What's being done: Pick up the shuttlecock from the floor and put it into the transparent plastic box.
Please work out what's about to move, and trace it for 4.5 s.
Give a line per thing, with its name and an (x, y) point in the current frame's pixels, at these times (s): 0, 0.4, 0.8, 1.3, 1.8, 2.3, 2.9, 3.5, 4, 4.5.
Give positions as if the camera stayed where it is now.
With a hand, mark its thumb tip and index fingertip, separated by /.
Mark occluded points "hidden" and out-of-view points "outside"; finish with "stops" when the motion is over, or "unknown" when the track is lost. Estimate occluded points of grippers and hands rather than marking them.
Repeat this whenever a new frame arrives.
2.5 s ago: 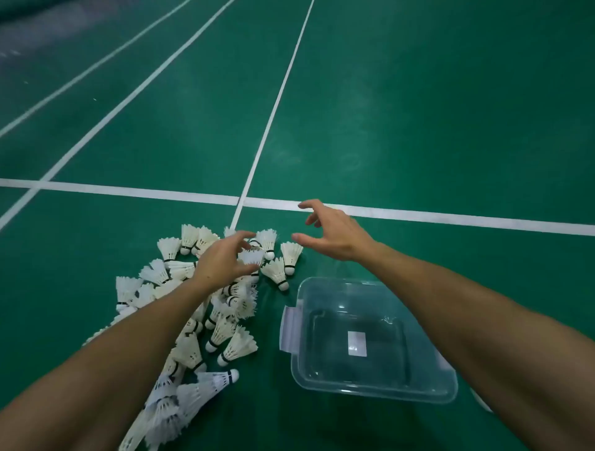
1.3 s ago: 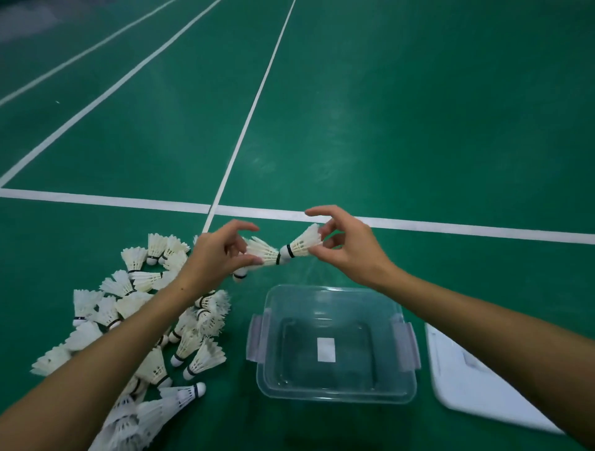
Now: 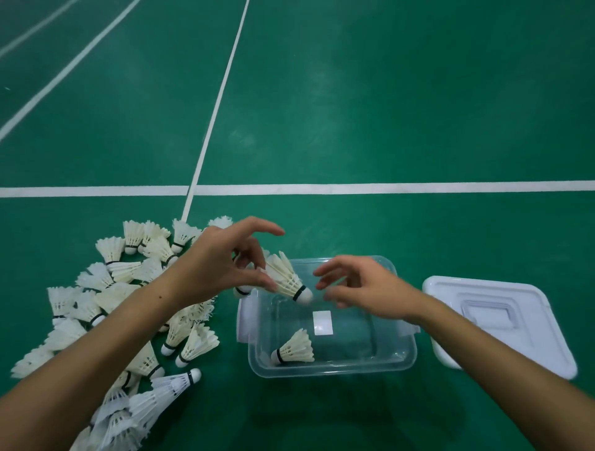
cream feather shuttlecock: (287, 278) (309, 286) (327, 302) (324, 329) (306, 338) (310, 341) (310, 341) (307, 346) (309, 340) (309, 340)
white feather shuttlecock: (248, 281) (276, 270) (279, 259) (262, 270) (266, 277) (296, 293) (339, 320) (326, 340) (327, 335) (327, 335)
left hand: (277, 286)/(280, 233) (305, 281)/(311, 230) (296, 270)/(294, 230) (277, 280)/(273, 244) (274, 293)/(276, 258) (311, 291)/(309, 253) (317, 330)/(324, 282) (306, 348)/(316, 297) (231, 294)/(223, 251) (150, 335)/(145, 296)
right hand: (324, 291)/(316, 274) (315, 287)/(301, 242) (333, 303)/(323, 258) (332, 332)/(319, 304) (312, 349)/(302, 306) (307, 296)/(312, 269) (345, 319)/(335, 289) (329, 349)/(319, 306) (306, 288)/(303, 254) (178, 293)/(174, 265)

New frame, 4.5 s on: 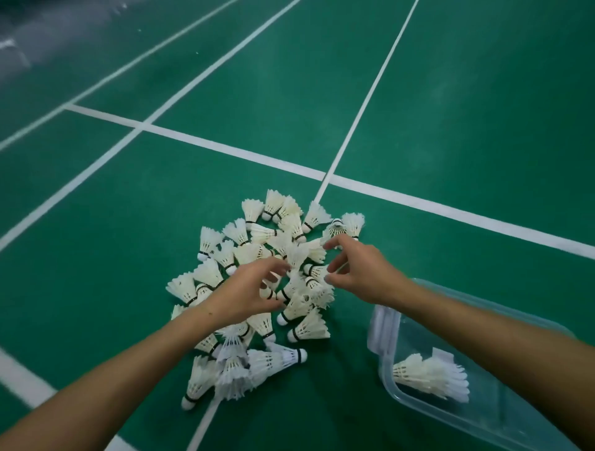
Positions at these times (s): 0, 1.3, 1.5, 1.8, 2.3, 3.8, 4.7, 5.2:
frayed feather shuttlecock: (320, 293) (457, 272) (516, 310) (523, 379) (495, 387) (517, 402) (486, 392) hidden
cream feather shuttlecock: (295, 309) (343, 283) (414, 293) (482, 343) (460, 359) (530, 371) (561, 384) (497, 386)
white feather shuttlecock: hidden (324, 260) (383, 275) (466, 310) hidden (493, 342) (429, 373) (447, 370)
left hand: (289, 305)/(291, 266) (351, 285)/(348, 264) (426, 296)/(429, 263) (498, 352)/(509, 318) (466, 366)/(491, 338) (537, 371)/(529, 321) (484, 397)/(476, 369) (485, 401)/(480, 367)
right hand: (324, 276)/(325, 248) (482, 277)/(480, 250) (546, 316)/(551, 289) (551, 377)/(547, 350) (532, 378)/(492, 335) (531, 384)/(532, 339) (554, 385)/(567, 342) (494, 393)/(496, 346)

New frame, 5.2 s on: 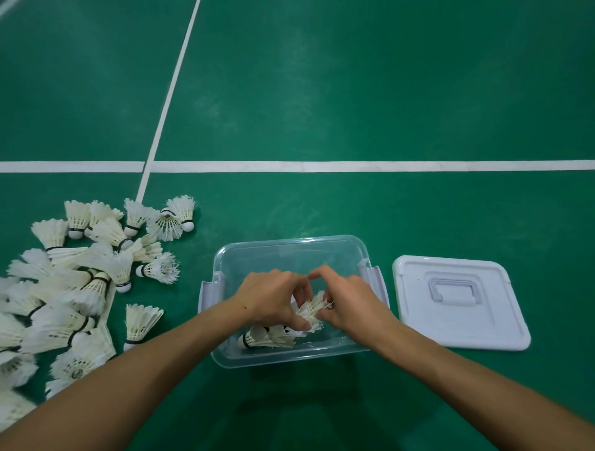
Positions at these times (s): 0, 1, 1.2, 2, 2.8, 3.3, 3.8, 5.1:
cream feather shuttlecock: (316, 308) (316, 303) (316, 302) (325, 292) (312, 297) (331, 308) (330, 311) hidden
white feather shuttlecock: (277, 315) (290, 296) (320, 276) (352, 268) (331, 296) (348, 309) (345, 310) hidden
left hand: (310, 325)/(307, 297) (327, 311)/(327, 239) (345, 297)/(334, 238) (325, 298)/(321, 274) (321, 313)/(320, 285) (331, 320)/(327, 295) (341, 331)/(330, 284) (103, 354)/(98, 313)
right hand: (317, 314)/(310, 275) (314, 300)/(312, 263) (334, 288)/(333, 259) (358, 277)/(360, 245) (339, 305)/(335, 271) (366, 281)/(363, 239) (373, 259)/(372, 227) (145, 320)/(118, 302)

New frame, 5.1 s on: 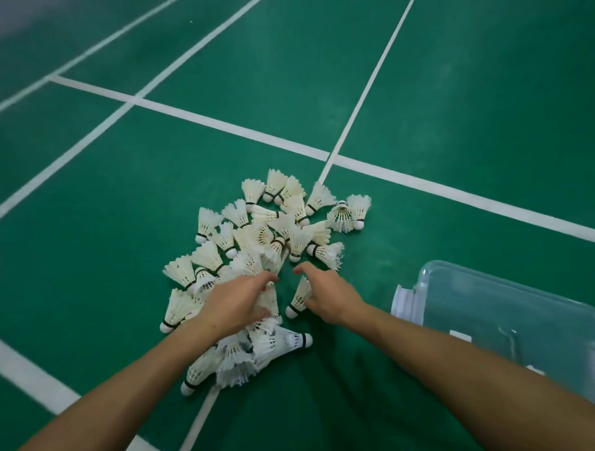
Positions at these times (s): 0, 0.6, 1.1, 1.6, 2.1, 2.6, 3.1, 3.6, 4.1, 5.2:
cream feather shuttlecock: (300, 298) (534, 289) (440, 320) stops
white feather shuttlecock: hidden (390, 275) (438, 299) (469, 302) (527, 314) (488, 327) (464, 328) (467, 331) (469, 334) (489, 334)
cream feather shuttlecock: hidden (401, 260) (447, 286) (478, 288) (479, 276) (470, 267) (503, 294) (527, 327) (496, 336) (511, 341)
left hand: (276, 310)/(281, 273) (398, 260)/(396, 236) (448, 288)/(430, 274) (482, 290)/(455, 275) (499, 257)/(484, 260) (455, 272)/(464, 244) (490, 298)/(486, 298) (535, 316)/(548, 304) (445, 326)/(467, 299) (322, 241)/(316, 206)
right hand: (314, 296)/(296, 270) (542, 310)/(557, 275) (447, 330)/(456, 316) (514, 327)/(517, 299) (525, 330)/(536, 289) (490, 333)/(493, 300) (474, 337)/(481, 303) (528, 333)/(538, 304) (507, 351)/(511, 305) (400, 258)/(406, 225)

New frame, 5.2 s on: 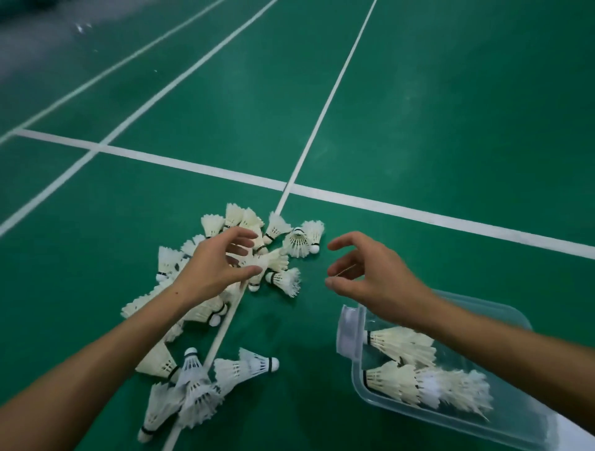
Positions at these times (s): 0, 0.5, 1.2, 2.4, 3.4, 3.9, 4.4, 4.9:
frayed white shuttlecock: (284, 281) (282, 280) (294, 268) (455, 345) (442, 344) (435, 343) hidden hidden
cream feather shuttlecock: (273, 261) (270, 261) (272, 250) (422, 314) (454, 335) (475, 347) (475, 347) (440, 339)
white feather shuttlecock: (255, 275) (255, 275) (260, 275) (413, 352) (444, 365) (406, 374) stops
left hand: (263, 271)/(256, 238) (267, 273)/(270, 240) (275, 265)/(270, 262) (434, 336)/(427, 330) (465, 351)/(461, 339) (447, 366)/(449, 322) (442, 352)/(437, 326) (444, 355)/(447, 316)
right hand: (326, 281)/(330, 251) (283, 282)/(292, 256) (306, 271)/(307, 244) (475, 357)/(467, 315) (451, 350)/(458, 318) (489, 350)/(494, 315) (489, 355)/(491, 319) (451, 354)/(454, 314)

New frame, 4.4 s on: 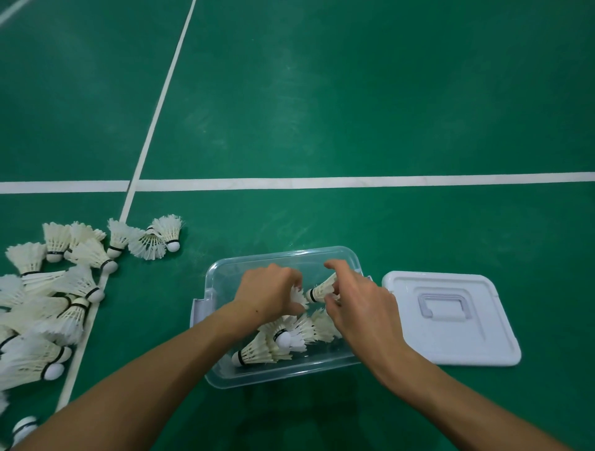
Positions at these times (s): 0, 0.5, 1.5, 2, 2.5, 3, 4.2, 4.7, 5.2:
cream feather shuttlecock: (323, 290) (303, 293) (305, 292) (302, 290) (299, 288) (297, 288) (279, 305) hidden hidden
white feather shuttlecock: (279, 333) (276, 337) (333, 285) (334, 285) (328, 279) (312, 285) (292, 301) hidden hidden
left hand: (305, 303)/(299, 281) (306, 306)/(303, 270) (306, 286)/(304, 276) (324, 302)/(312, 278) (309, 296)/(302, 264) (314, 294)/(307, 263) (113, 256)/(86, 224) (131, 241)/(118, 210) (134, 235)/(129, 210)
right hand: (331, 292)/(326, 261) (311, 302)/(307, 266) (336, 291)/(342, 281) (336, 288)/(341, 278) (330, 285)/(337, 273) (317, 292)/(317, 279) (210, 242)/(208, 213) (157, 229)/(153, 209) (169, 235)/(159, 214)

